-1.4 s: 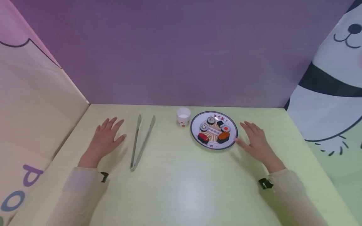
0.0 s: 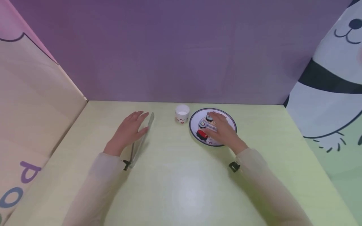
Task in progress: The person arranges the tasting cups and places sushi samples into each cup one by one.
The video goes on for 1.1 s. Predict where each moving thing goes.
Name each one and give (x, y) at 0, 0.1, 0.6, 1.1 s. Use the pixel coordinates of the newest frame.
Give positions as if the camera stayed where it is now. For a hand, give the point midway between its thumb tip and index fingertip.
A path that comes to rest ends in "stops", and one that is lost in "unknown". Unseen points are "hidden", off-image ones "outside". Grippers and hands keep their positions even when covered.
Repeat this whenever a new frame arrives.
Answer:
left hand: (149, 120) (151, 120) (164, 117) (174, 115)
right hand: (207, 122) (204, 120) (193, 117) (185, 114)

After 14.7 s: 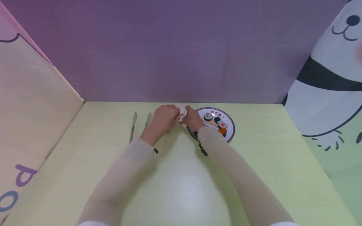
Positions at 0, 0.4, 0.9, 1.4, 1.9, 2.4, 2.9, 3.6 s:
small white paper cup: (180, 113) (180, 121) (180, 131) stops
left hand: (178, 115) (178, 125) (179, 136) (179, 137) (178, 135) (179, 135) (180, 120) (181, 118)

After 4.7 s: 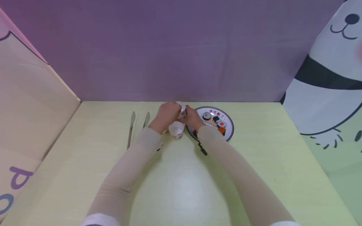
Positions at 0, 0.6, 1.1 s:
small white paper cup: (181, 108) (177, 108) (173, 117)
left hand: (178, 113) (175, 113) (172, 122)

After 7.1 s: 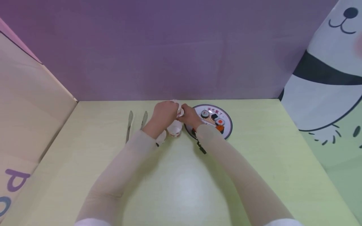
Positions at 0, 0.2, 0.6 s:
small white paper cup: (177, 107) (178, 112) (177, 123)
left hand: (175, 113) (176, 116) (177, 130)

